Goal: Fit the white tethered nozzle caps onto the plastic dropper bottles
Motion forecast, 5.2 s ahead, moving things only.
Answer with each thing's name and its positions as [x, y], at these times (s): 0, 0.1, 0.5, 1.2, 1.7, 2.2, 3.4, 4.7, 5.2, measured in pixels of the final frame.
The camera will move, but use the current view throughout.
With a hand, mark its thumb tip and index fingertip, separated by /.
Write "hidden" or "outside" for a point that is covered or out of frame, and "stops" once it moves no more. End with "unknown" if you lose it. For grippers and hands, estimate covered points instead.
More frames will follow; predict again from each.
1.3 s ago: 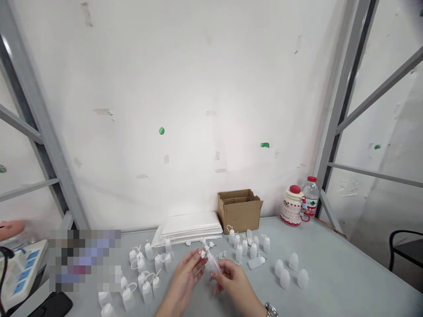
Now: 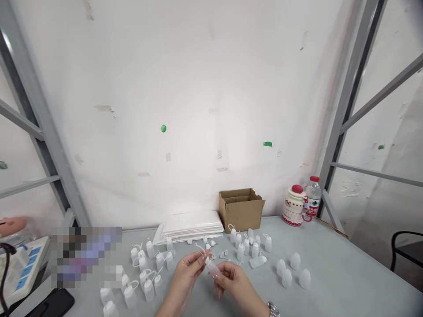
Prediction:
translucent dropper bottle with tether: [213, 269] [213, 268] [215, 269] [218, 267] [217, 268] [216, 268] [219, 261] [215, 261] [215, 261]
white nozzle cap: [208, 260] [208, 259] [209, 258] [211, 258] [210, 259] [210, 260] [212, 253] [207, 258] [207, 257]
left hand: [208, 255]/[210, 252] [208, 255]/[209, 252] [207, 255]/[209, 251] [209, 254]/[209, 252] [208, 254]/[209, 253] [209, 253]/[208, 252] [213, 261]/[212, 267] [198, 252]/[198, 248] [198, 252]/[199, 249]
right hand: [211, 271]/[213, 278] [210, 273]/[213, 277] [218, 262]/[213, 280] [222, 253]/[219, 274] [220, 254]/[215, 278] [218, 261]/[213, 276] [224, 260]/[224, 269] [220, 262]/[219, 266] [219, 263]/[219, 268]

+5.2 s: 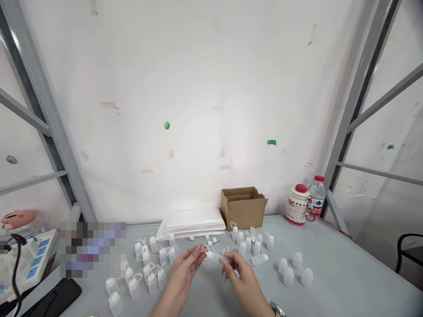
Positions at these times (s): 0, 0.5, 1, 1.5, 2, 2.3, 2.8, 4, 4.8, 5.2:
translucent dropper bottle with tether: [217, 257] [217, 259] [217, 261] [217, 269] [284, 221] [280, 239] hidden [275, 241] stops
white nozzle cap: [209, 254] [209, 256] [209, 257] [215, 262] [284, 218] [281, 233] hidden hidden hidden hidden
translucent dropper bottle: [297, 260] [297, 260] [297, 260] [297, 260] [297, 260] [297, 260] [297, 260] [222, 271] [223, 265] [223, 264]
thin white cap tether: hidden hidden hidden hidden hidden hidden hidden [206, 259] [211, 255] [214, 253]
left hand: [200, 248]/[201, 245] [200, 249]/[201, 247] [206, 248]/[204, 249] [212, 250]/[212, 249] [207, 261]/[210, 252] [206, 260]/[207, 253] [205, 260]/[206, 252] [197, 265]/[201, 260] [211, 253]/[211, 256] [215, 253]/[215, 249]
right hand: [221, 259]/[220, 264] [221, 261]/[220, 265] [221, 263]/[221, 267] [218, 275]/[217, 272] [281, 226]/[282, 221] [282, 241]/[280, 235] [289, 247]/[290, 241] [219, 279]/[225, 281] [222, 268]/[222, 272] [221, 267]/[221, 273]

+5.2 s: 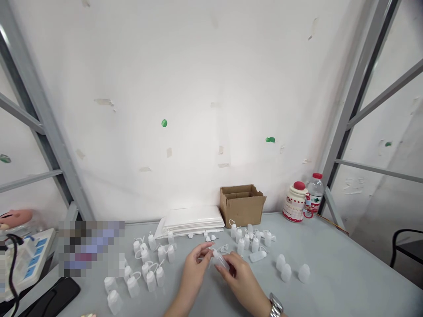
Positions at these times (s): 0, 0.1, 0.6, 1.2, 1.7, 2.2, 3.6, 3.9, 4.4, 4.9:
translucent dropper bottle: [221, 262] [221, 261] [221, 257] [222, 260] [222, 262] [222, 262] [222, 271] [222, 276] [222, 274] [220, 279]
thin white cap tether: [212, 250] [213, 251] [219, 249] [220, 250] [221, 253] [222, 251] [218, 246] [218, 248] [216, 247] [214, 250]
left hand: [214, 250]/[214, 246] [215, 251]/[215, 247] [214, 251]/[214, 247] [214, 250]/[217, 249] [217, 254]/[223, 251] [216, 253]/[221, 250] [215, 257]/[225, 256] [216, 261]/[225, 259] [216, 261]/[225, 258] [217, 259]/[223, 262]
right hand: [219, 265]/[219, 270] [220, 264]/[220, 269] [221, 262]/[220, 257] [219, 262]/[218, 254] [215, 265]/[215, 263] [216, 263]/[216, 262] [223, 266]/[218, 283] [226, 271]/[221, 289] [226, 270]/[219, 287] [224, 275]/[218, 296]

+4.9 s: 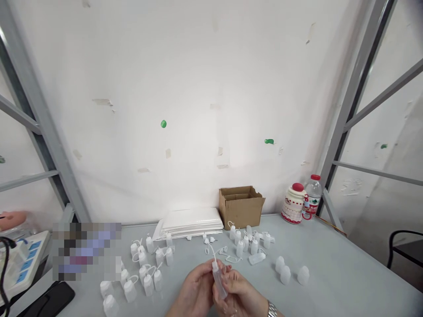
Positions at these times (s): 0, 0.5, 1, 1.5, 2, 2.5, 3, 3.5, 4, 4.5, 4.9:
translucent dropper bottle: [219, 282] [218, 264] [218, 268] [220, 268] [219, 270] [218, 263] [227, 248] [229, 251] [224, 255] [222, 258] [223, 260]
thin white cap tether: [213, 253] [209, 250] [208, 253] [206, 253] [205, 254] [209, 249] [224, 230] [223, 232] [217, 238] [215, 243] [214, 246]
left hand: [216, 261]/[222, 265] [210, 260]/[220, 250] [213, 262]/[221, 254] [215, 261]/[222, 251] [214, 262]/[222, 254] [211, 261]/[222, 250] [205, 252]/[209, 244] [198, 263]/[208, 245] [197, 256]/[208, 244] [191, 258]/[201, 250] [207, 250]/[208, 249]
right hand: [223, 278]/[217, 300] [212, 268]/[211, 275] [212, 270]/[211, 275] [215, 270]/[214, 270] [216, 272]/[215, 273] [213, 268]/[217, 285] [223, 252]/[223, 265] [223, 252]/[224, 264] [220, 258]/[219, 268] [217, 260]/[217, 270] [216, 261]/[216, 270]

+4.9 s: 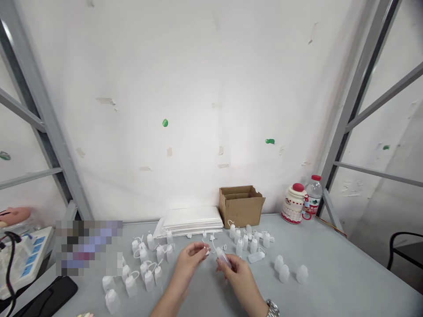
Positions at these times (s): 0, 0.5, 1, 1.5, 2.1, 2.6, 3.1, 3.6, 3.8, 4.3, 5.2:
translucent dropper bottle: [223, 258] [215, 265] [216, 267] [214, 263] [218, 260] [217, 257] [218, 257] [218, 262] [219, 258] [222, 251] [217, 263]
thin white cap tether: [213, 244] [208, 246] [206, 248] [208, 242] [209, 243] [202, 240] [207, 251] [206, 261] [203, 258] [207, 248] [198, 256]
white nozzle cap: [208, 252] [212, 254] [212, 258] [210, 254] [211, 252] [209, 252] [211, 253] [213, 255] [211, 250] [214, 245] [207, 257]
left hand: [207, 248]/[208, 247] [212, 250]/[211, 249] [213, 251]/[213, 251] [208, 248]/[209, 246] [211, 250]/[210, 244] [209, 247]/[212, 252] [211, 248]/[213, 254] [213, 250]/[215, 254] [208, 242]/[216, 248] [215, 253]/[214, 257] [201, 244]/[205, 239]
right hand: [216, 259]/[216, 267] [211, 266]/[210, 280] [209, 270]/[212, 275] [217, 266]/[215, 268] [214, 262]/[215, 264] [219, 263]/[216, 259] [219, 258]/[216, 259] [225, 249]/[218, 277] [224, 251]/[219, 270] [224, 252]/[223, 260] [220, 267]/[218, 268]

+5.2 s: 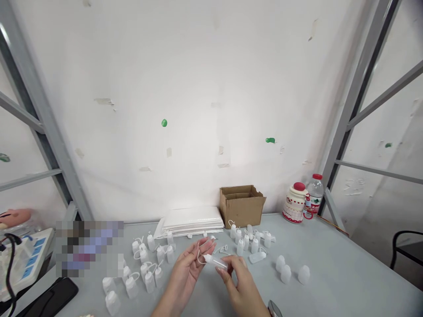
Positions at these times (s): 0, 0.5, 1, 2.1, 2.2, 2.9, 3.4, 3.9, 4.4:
thin white cap tether: [199, 257] [198, 257] [199, 258] [199, 262] [199, 263] [198, 264] [199, 264] [201, 267] [202, 261]
left hand: [201, 244]/[206, 239] [201, 246]/[207, 241] [201, 246]/[205, 240] [202, 243]/[209, 238] [201, 244]/[209, 238] [202, 246]/[205, 237] [203, 244]/[208, 237] [204, 245]/[210, 240] [202, 242]/[213, 244]
right hand: [221, 268]/[218, 268] [219, 272]/[218, 272] [220, 271]/[219, 272] [223, 273]/[219, 269] [223, 275]/[219, 271] [221, 278]/[218, 276] [221, 277]/[220, 281] [220, 277]/[218, 278] [221, 273]/[218, 272]

